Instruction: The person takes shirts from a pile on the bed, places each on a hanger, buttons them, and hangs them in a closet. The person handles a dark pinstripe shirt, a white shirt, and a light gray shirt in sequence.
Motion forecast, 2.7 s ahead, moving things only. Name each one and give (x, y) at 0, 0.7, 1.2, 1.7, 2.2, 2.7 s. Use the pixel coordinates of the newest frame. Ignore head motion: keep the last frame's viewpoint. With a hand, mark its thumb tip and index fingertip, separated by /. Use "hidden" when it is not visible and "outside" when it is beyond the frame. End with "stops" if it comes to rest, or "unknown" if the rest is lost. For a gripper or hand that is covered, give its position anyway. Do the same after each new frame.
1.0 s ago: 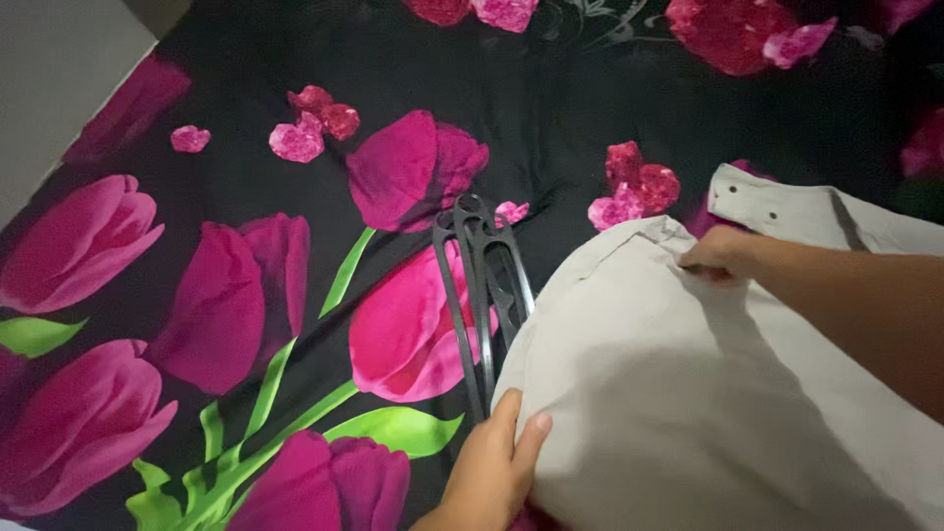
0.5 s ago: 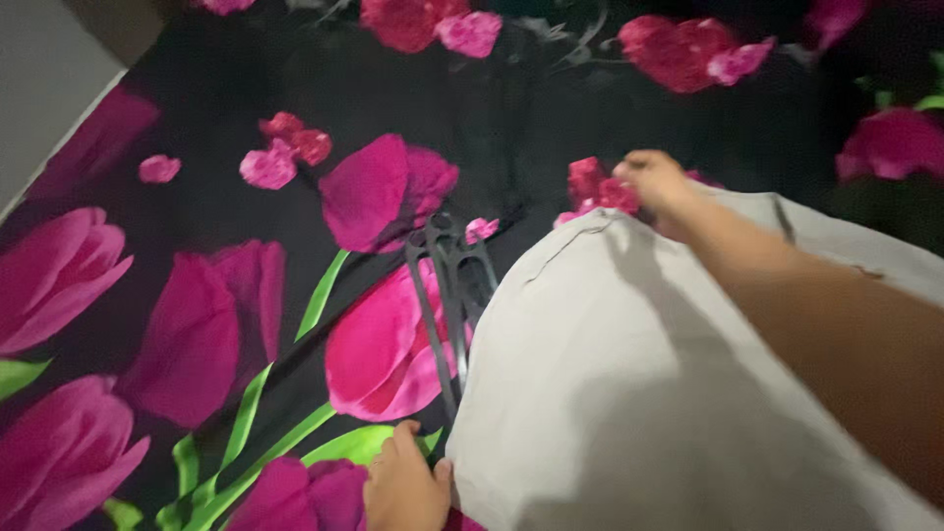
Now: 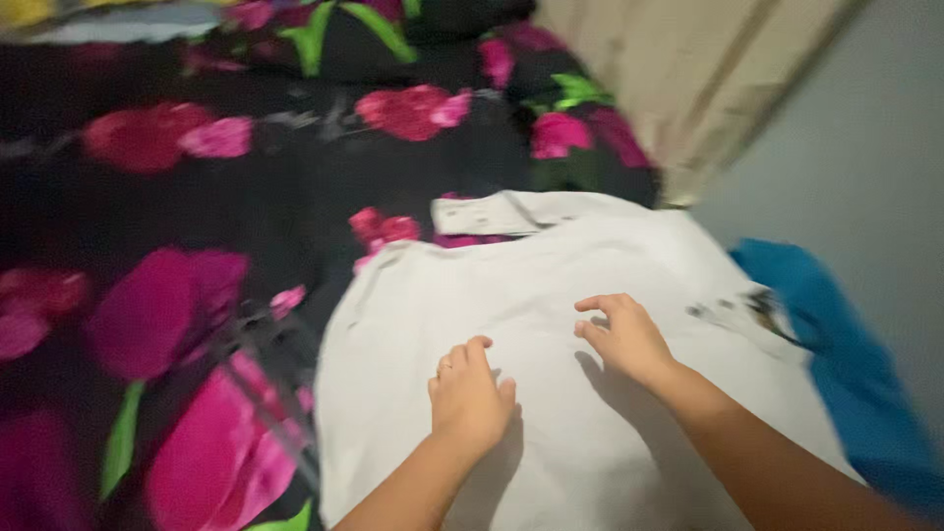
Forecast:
light gray button shirt: (583, 376) (551, 366) (493, 333) (661, 155) (910, 338) outside
black plastic hanger: (767, 310) (748, 311) (667, 118) outside outside outside
left hand: (509, 389)/(484, 346) (663, 495)/(638, 476) (692, 454)/(568, 334) (463, 258)/(393, 179) (802, 302)/(723, 187) outside
right hand: (577, 326)/(581, 308) (760, 389)/(758, 403) (621, 211)/(608, 195) outside outside unknown

